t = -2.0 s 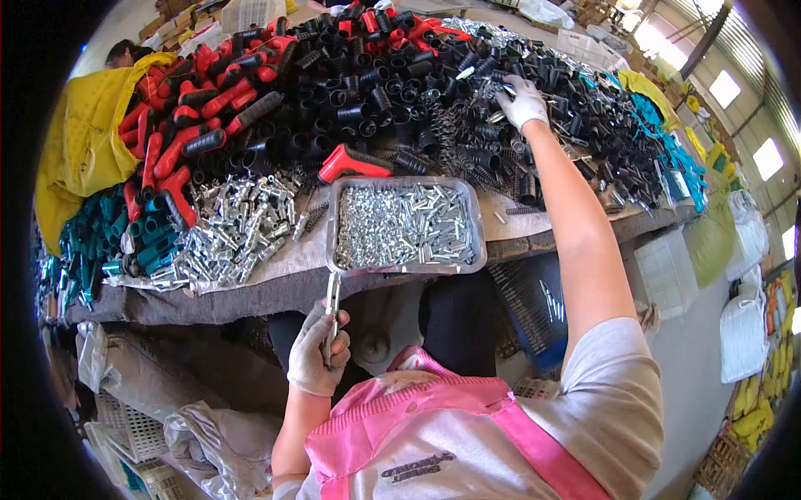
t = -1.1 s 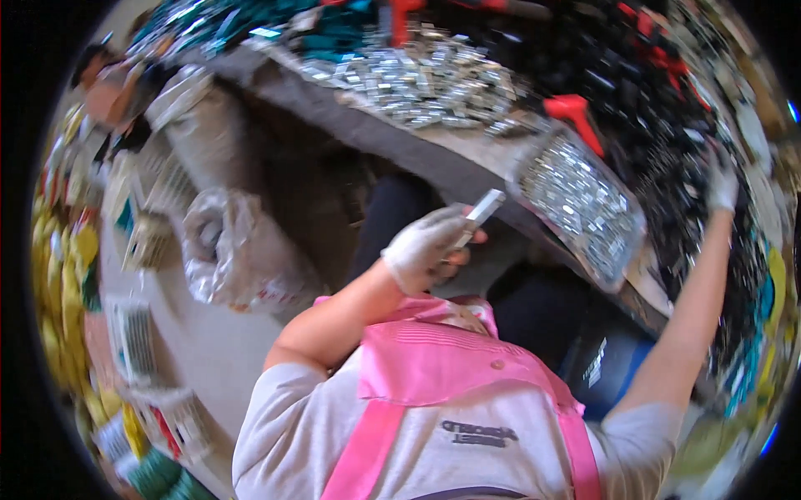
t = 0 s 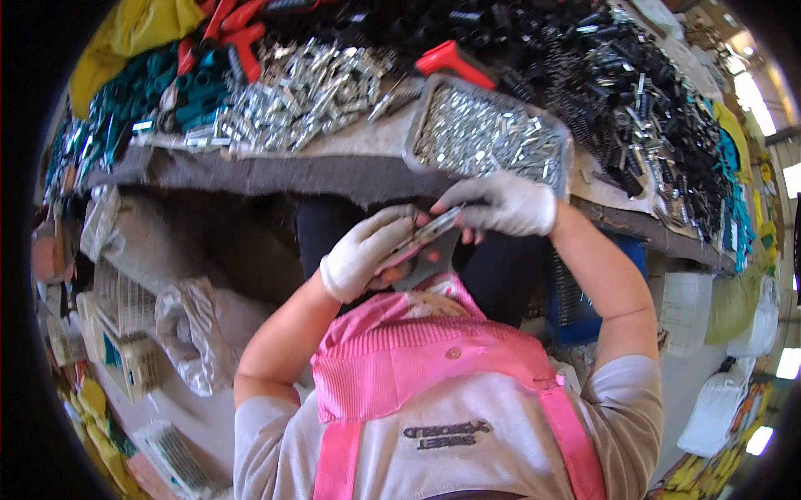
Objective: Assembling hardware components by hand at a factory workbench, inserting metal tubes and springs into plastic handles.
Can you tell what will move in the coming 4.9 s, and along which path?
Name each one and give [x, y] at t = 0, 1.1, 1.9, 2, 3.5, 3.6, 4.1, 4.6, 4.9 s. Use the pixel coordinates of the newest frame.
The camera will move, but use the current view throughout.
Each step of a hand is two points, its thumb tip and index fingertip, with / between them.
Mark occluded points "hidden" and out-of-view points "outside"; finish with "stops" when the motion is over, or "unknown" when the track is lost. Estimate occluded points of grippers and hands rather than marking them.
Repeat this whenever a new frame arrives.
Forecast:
silver metal tube assembly: [422, 236] [343, 175] [373, 190] [376, 189] [449, 188] [456, 192] [407, 182] [376, 130] [375, 131]
left hand: [415, 229]/[426, 229] [331, 180]/[341, 189] [361, 189]/[380, 184] [364, 188]/[382, 183] [432, 182]/[445, 184] [442, 186]/[453, 186] [396, 181]/[406, 174] [368, 134]/[370, 127] [368, 131]/[365, 128]
right hand: [454, 221]/[437, 213] [433, 61]/[427, 46] [389, 163]/[385, 153] [393, 162]/[388, 151] [626, 258]/[625, 256] [628, 254]/[628, 251] [497, 87]/[495, 63] outside outside

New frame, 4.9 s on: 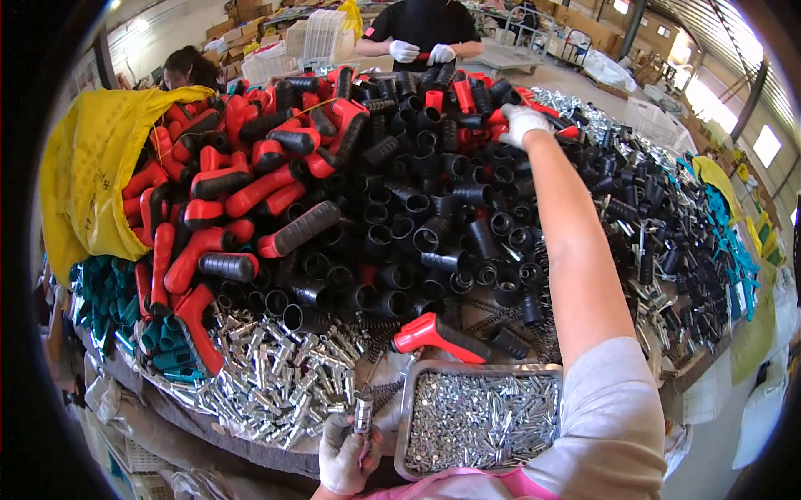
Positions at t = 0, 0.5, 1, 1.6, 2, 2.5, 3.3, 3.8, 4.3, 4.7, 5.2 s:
silver metal tube assembly: [362, 427] [360, 422] [359, 422] [364, 417] [371, 417] [388, 402] [378, 401] [365, 433] [366, 492] outside outside
red slotted plastic sleeve: hidden hidden hidden hidden hidden hidden [487, 161] [552, 235] [488, 402] [495, 471] outside
red slotted plastic sleeve: hidden hidden hidden hidden hidden hidden hidden [564, 201] [522, 351] [539, 378] [539, 378]
red slotted plastic sleeve: hidden hidden hidden hidden hidden hidden [535, 200] [558, 252] [594, 362] stops
left hand: [355, 435]/[351, 420] [351, 433]/[350, 421] [353, 428]/[362, 428] [354, 426]/[355, 412] [364, 434]/[365, 414] [380, 426]/[383, 407] [370, 414]/[377, 396] [358, 440]/[368, 425] [354, 492]/[362, 495] outside outside
right hand: [504, 135]/[505, 113] [494, 138]/[507, 99] [491, 130]/[501, 102] [479, 122]/[494, 103] [471, 138]/[463, 105] [488, 120]/[477, 109] [495, 180]/[481, 155] [541, 255]/[545, 220] [529, 408]/[512, 394] [521, 466]/[512, 455] [481, 498]/[475, 491]

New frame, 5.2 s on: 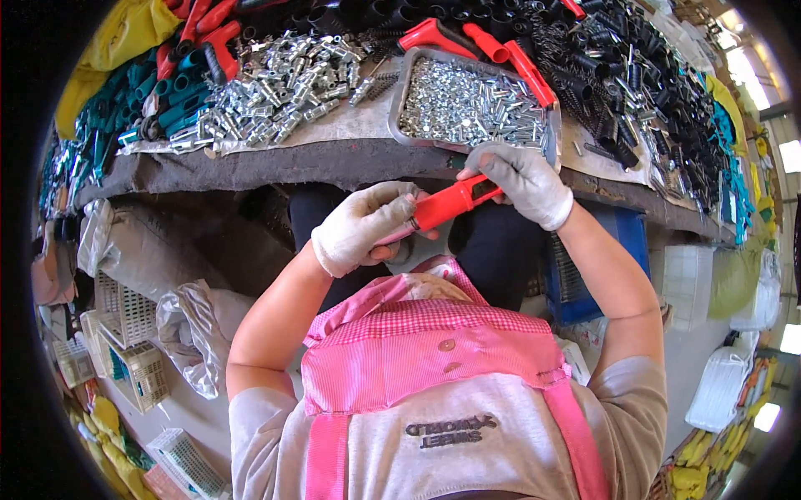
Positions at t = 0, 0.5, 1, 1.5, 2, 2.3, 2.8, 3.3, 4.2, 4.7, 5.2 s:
silver metal tube assembly: [398, 231] [395, 260] [383, 235] [386, 230] hidden hidden hidden hidden hidden [347, 229] [335, 233]
red slotted plastic sleeve: [453, 201] [432, 227] [419, 185] [419, 176] [418, 175] [420, 174] [422, 176] [423, 172] [425, 171] [357, 170] [340, 174]
small silver pin: hidden hidden hidden [485, 124] [424, 173] [426, 175] [430, 180] [429, 176] hidden hidden hidden
left hand: [415, 199]/[428, 202] [432, 205]/[447, 219] [405, 191]/[423, 192] [402, 178]/[419, 179] [403, 179]/[419, 179] [409, 184]/[423, 180] [411, 188]/[422, 179] [409, 183]/[419, 173] [414, 195]/[413, 176] [343, 178]/[358, 170] [327, 183]/[344, 176]
right hand: [477, 166]/[470, 178] [457, 186]/[453, 193] [492, 123]/[498, 113] [492, 128]/[497, 119] [442, 176]/[439, 168] [436, 187]/[435, 178] [441, 183]/[444, 175] [440, 185]/[442, 174] [430, 182]/[418, 165] [456, 42]/[456, 32] [378, 95]/[358, 82]

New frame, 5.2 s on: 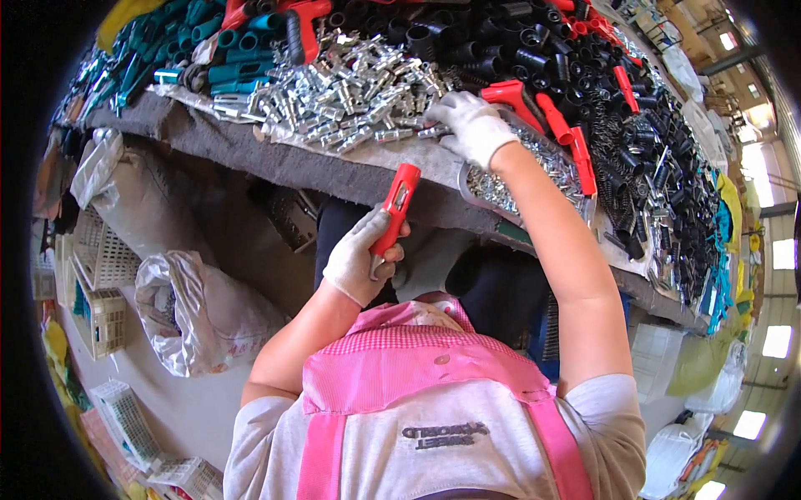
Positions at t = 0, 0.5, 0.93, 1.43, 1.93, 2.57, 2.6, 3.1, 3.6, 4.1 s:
silver metal tube assembly: [376, 264] [377, 277] [378, 276] [380, 279] [378, 275] [380, 283] [381, 284] [385, 238] [411, 221] [438, 261]
red slotted plastic sleeve: [396, 207] [395, 217] [395, 221] [396, 222] [394, 216] [395, 216] [395, 217] [383, 157] [419, 141] [457, 185]
small metal-handled poking tool: [432, 130] [421, 181] [403, 209] [403, 212] [409, 202] [406, 206] [406, 207] [462, 106] stops
left hand: [382, 214]/[397, 210] [382, 225]/[398, 220] [382, 227]/[398, 219] [386, 229]/[399, 219] [385, 224]/[398, 217] [387, 234]/[396, 219] [388, 235]/[396, 220] [379, 163]/[392, 159] [413, 141]/[418, 135] [446, 178]/[471, 186]
right hand: [446, 138]/[431, 118] [426, 191]/[415, 169] [418, 217]/[407, 191] [409, 222]/[396, 197] [415, 222]/[402, 194] [404, 219]/[393, 198] [405, 219]/[394, 199] [554, 143]/[562, 129] [506, 172]/[508, 168] [518, 165]/[519, 162]

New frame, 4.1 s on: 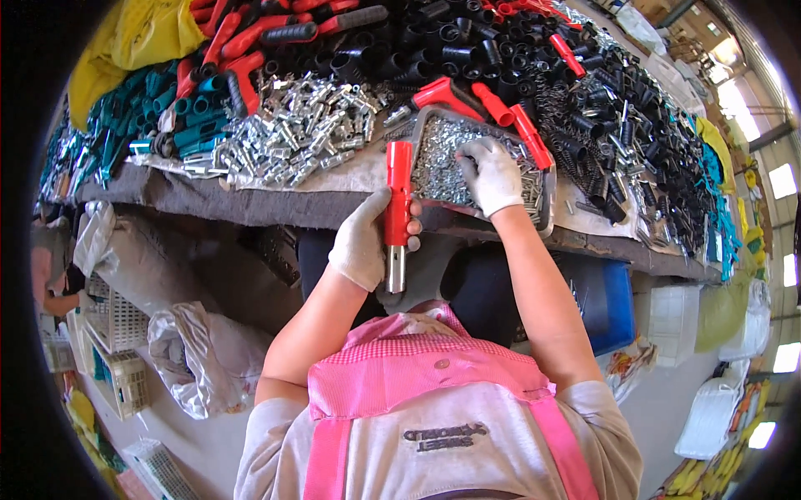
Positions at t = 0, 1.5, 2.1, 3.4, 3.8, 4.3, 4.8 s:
silver metal tube assembly: [396, 267] [390, 279] [382, 277] [408, 299] [428, 317] [437, 317] [461, 249]
red slotted plastic sleeve: [397, 192] [390, 207] [383, 206] [439, 224] [457, 253] [469, 251] [437, 185]
left hand: [383, 189]/[412, 190] [391, 204]/[402, 202] [371, 200]/[387, 200] [423, 209]/[464, 221] [441, 240]/[477, 252] [450, 235]/[482, 254] [463, 207]/[469, 187]
right hand: [462, 158]/[464, 155] [451, 175]/[448, 166] [449, 169]/[450, 162] [448, 232]/[448, 221] [464, 278]/[465, 256] [476, 280]/[463, 234] [437, 259]/[448, 241]

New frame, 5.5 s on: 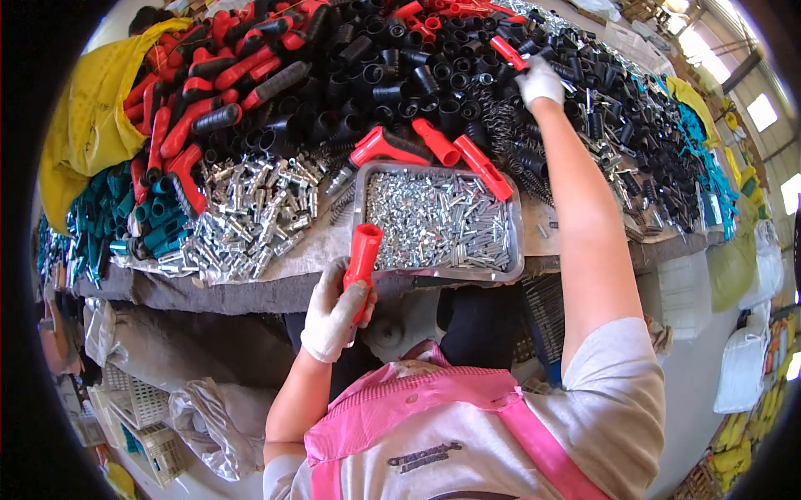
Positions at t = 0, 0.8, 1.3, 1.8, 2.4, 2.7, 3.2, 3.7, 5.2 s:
red slotted plastic sleeve: [360, 269] [359, 301] [307, 311] [327, 303] [351, 320] [323, 315] [350, 353] hidden [386, 400]
red and black pistol-grip handle: [386, 147] [386, 147] [386, 147] [386, 147] [386, 147] [381, 130] [456, 290] [433, 371] [459, 374]
black ribbed plastic collar: hidden [385, 281] [307, 281] [338, 275] [366, 298] [329, 288] [368, 339] [401, 395] [407, 391]
dark coil spring: [343, 200] [343, 200] [344, 212] [345, 229] [366, 284] [328, 271] hidden hidden hidden
left hand: [364, 284]/[365, 269] [363, 322]/[348, 290] [328, 303]/[317, 293] [354, 307]/[331, 274] [378, 318]/[365, 290] [350, 305]/[337, 286] [372, 359]/[363, 335] [398, 427]/[417, 411] [400, 409]/[406, 386]
right hand: [527, 73]/[533, 62] [407, 292]/[386, 253] [348, 201]/[342, 195] [357, 224]/[351, 216] [379, 249]/[375, 236] [393, 143]/[397, 113] [459, 326]/[447, 291] [440, 377]/[425, 376] [454, 373]/[441, 367]

